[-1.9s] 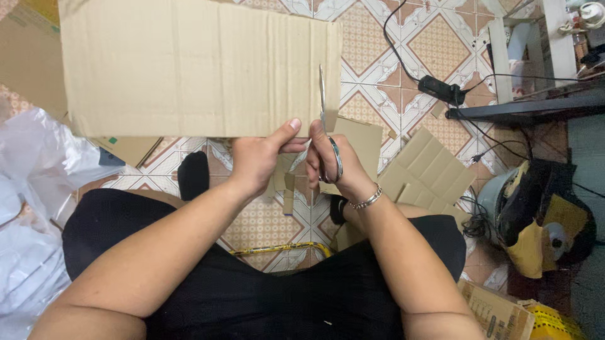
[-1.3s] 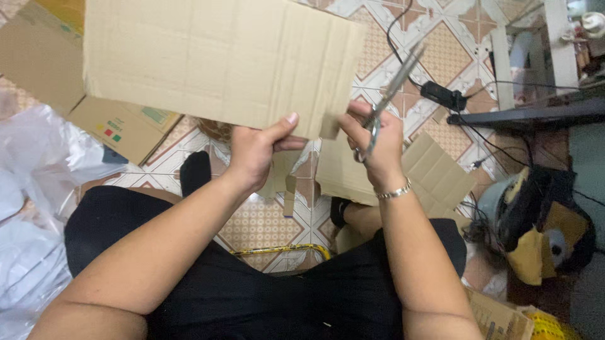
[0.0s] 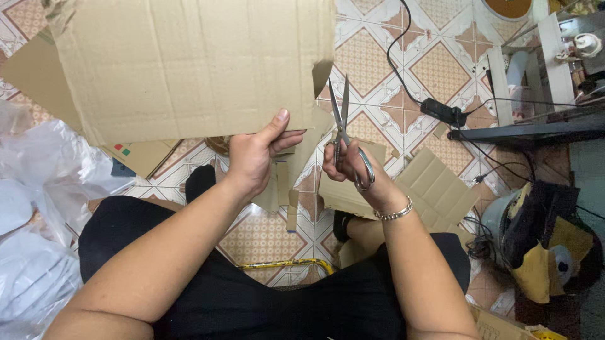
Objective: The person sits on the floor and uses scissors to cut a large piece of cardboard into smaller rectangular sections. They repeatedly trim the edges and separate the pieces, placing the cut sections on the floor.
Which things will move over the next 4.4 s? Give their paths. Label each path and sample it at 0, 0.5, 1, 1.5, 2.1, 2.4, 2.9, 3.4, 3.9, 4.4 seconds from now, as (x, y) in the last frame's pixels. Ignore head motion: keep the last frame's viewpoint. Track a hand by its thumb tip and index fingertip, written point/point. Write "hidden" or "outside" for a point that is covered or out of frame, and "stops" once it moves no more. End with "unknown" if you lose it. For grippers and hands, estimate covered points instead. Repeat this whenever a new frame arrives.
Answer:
large cardboard sheet: (194, 64) (207, 82) (237, 103) (224, 108) (220, 107) (226, 108) (229, 111) (236, 118) (262, 129) (261, 103)
metal scissors: (342, 134) (347, 138) (352, 132) (348, 130) (355, 127) (365, 123) (370, 121) (348, 127) (364, 114) (357, 114)
narrow bent cardboard strip with blue tip: hidden hidden hidden hidden hidden hidden hidden (359, 113) (357, 152) (354, 189)
left hand: (283, 112)/(292, 115) (299, 127)/(307, 132) (317, 152)/(327, 152) (319, 157)/(329, 165) (319, 162)/(324, 165) (325, 168)/(331, 170) (325, 174)/(329, 172) (319, 172)/(322, 174) (325, 188)/(323, 182) (292, 140)/(309, 139)
right hand: (353, 142)/(327, 161) (361, 143)/(339, 166) (358, 135)/(329, 150) (349, 131)/(335, 158) (353, 127)/(336, 157) (359, 122)/(350, 152) (367, 111)/(345, 143) (342, 123)/(336, 154) (362, 100)/(341, 125) (335, 131)/(345, 138)

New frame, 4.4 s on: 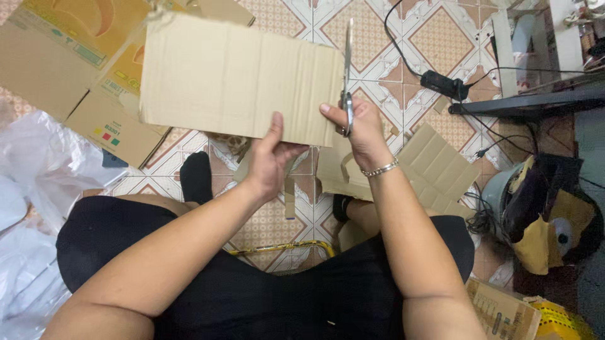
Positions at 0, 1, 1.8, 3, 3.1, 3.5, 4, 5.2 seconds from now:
large cardboard sheet: (241, 80) (194, 49) (172, 49) (207, 58) (218, 57) (203, 62) (211, 65) (187, 73)
metal scissors: (346, 87) (312, 126) (310, 122) (317, 118) (322, 118) (320, 116) (324, 113) (325, 118)
left hand: (278, 119)/(297, 117) (275, 92)/(274, 89) (263, 83)/(260, 79) (282, 98)/(284, 99) (288, 104)/(287, 102) (288, 106)/(289, 106) (294, 113)/(294, 110) (297, 117)/(296, 117)
right hand: (323, 107)/(335, 114) (305, 142)/(305, 149) (309, 132)/(302, 149) (309, 123)/(308, 154) (313, 118)/(308, 149) (311, 119)/(312, 157) (315, 118)/(316, 152) (337, 123)/(316, 149)

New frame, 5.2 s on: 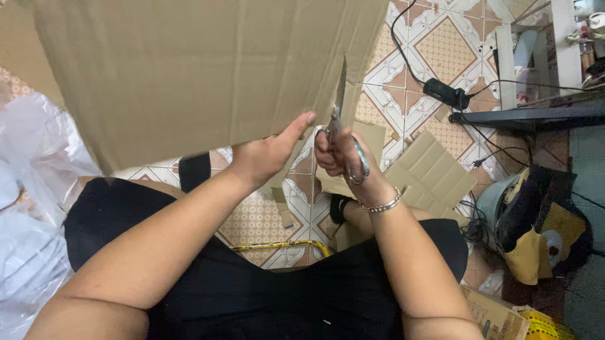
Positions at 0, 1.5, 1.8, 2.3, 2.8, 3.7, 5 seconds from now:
large cardboard sheet: (208, 68) (226, 55) (233, 50) (241, 64) (246, 67) (245, 74) (241, 71)
metal scissors: (338, 121) (335, 122) (342, 119) (344, 116) stops
left hand: (311, 118)/(310, 119) (306, 118)/(303, 117) (308, 118)/(306, 112) (311, 129)/(311, 123) (313, 134)/(311, 127) stops
right hand: (351, 126)/(326, 151) (365, 106)/(315, 159) (368, 107)/(320, 154) (347, 115)/(314, 133) (345, 110)/(324, 143) (346, 105)/(305, 119) (342, 104)/(317, 142)

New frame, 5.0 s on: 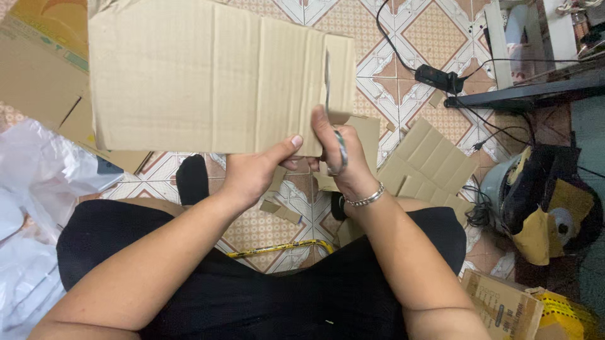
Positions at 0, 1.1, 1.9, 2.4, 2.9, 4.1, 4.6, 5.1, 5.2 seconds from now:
large cardboard sheet: (216, 80) (222, 93) (238, 92) (241, 87) (194, 86) (150, 113) (175, 106) stops
metal scissors: (329, 115) (339, 110) (350, 101) (348, 102) (369, 104) (259, 199) stops
wide cardboard strip: hidden (353, 81) (362, 94) (363, 77) (363, 77) (311, 130) (274, 107) (235, 112) (215, 114)
left hand: (296, 140)/(294, 132) (307, 152)/(306, 145) (308, 159)/(305, 154) (295, 149)/(286, 136) (252, 103)/(258, 108) (161, 129)/(128, 140) (236, 120)/(211, 108) (240, 112)/(235, 109) (217, 111)/(214, 105)
right hand: (320, 103)/(301, 144) (322, 109)/(317, 119) (342, 96)/(322, 108) (337, 100)/(332, 129) (354, 127)/(373, 134) (298, 145)/(303, 142) (277, 127)/(275, 123) (278, 135)/(278, 141) (300, 129)/(308, 129)

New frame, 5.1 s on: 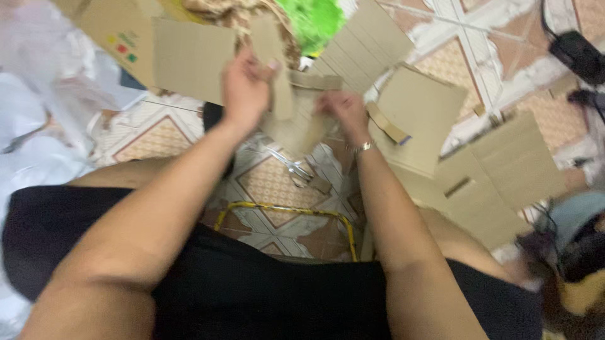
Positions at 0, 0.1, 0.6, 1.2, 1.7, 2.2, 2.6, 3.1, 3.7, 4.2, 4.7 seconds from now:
large cardboard sheet: (194, 60) (194, 60) (194, 60) (194, 60) (167, 62) (169, 63) (83, 27) outside hidden hidden hidden
metal scissors: (288, 164) (288, 164) (288, 164) (288, 164) (288, 164) (278, 174) (278, 171) (296, 162) (303, 183) (311, 203) (428, 203)
narrow bent cardboard strip with blue tip: (388, 125) (388, 125) (338, 75) (245, 101) (328, 84) (329, 99) stops
wide cardboard strip: (271, 64) (242, 63) (246, 84) (223, 75) (333, 77) (334, 87) stops
flat narrow cardboard strip with blue tip: (317, 183) (317, 183) (317, 183) (317, 183) (317, 183) (308, 179) (299, 176) (285, 170) (290, 230) stops
left hand: (278, 60)/(272, 54) (246, 54)/(243, 43) (253, 76)/(248, 65) (228, 61)/(252, 69) (186, 88)/(178, 99) (171, 79)/(172, 80) (122, 27)/(128, 15) outside outside outside outside
right hand: (323, 95)/(321, 102) (353, 89)/(363, 90) (328, 97)/(345, 88) (250, 98)/(252, 81) (336, 99)/(343, 95) (293, 190)/(291, 176) (297, 186)/(295, 174) (302, 167)/(298, 155) (315, 178)/(319, 176) (308, 191)/(322, 194) (397, 190)/(394, 160)

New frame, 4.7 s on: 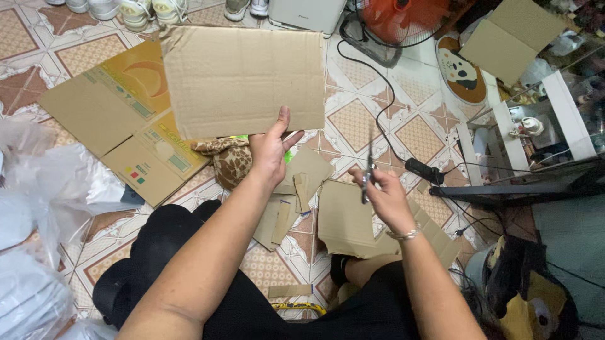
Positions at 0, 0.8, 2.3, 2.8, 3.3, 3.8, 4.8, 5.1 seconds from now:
large cardboard sheet: (246, 80) (243, 92) (261, 99) (271, 102) (289, 105) (225, 98) (291, 119) (290, 113)
metal scissors: (369, 168) (324, 171) (325, 153) (331, 151) (326, 155) (316, 180) (345, 146) (347, 144)
left hand: (286, 110)/(281, 106) (283, 113)/(272, 109) (299, 125)/(292, 122) (308, 133)/(304, 131) (299, 132)/(304, 133) (274, 112)/(264, 108) (316, 150)/(319, 155) (318, 150)/(318, 149)
right hand: (359, 178)/(353, 175) (309, 190)/(310, 182) (318, 164)/(318, 189) (323, 160)/(321, 186) (309, 163)/(315, 178) (316, 197)/(318, 210) (337, 147)/(322, 177) (340, 143)/(324, 170)

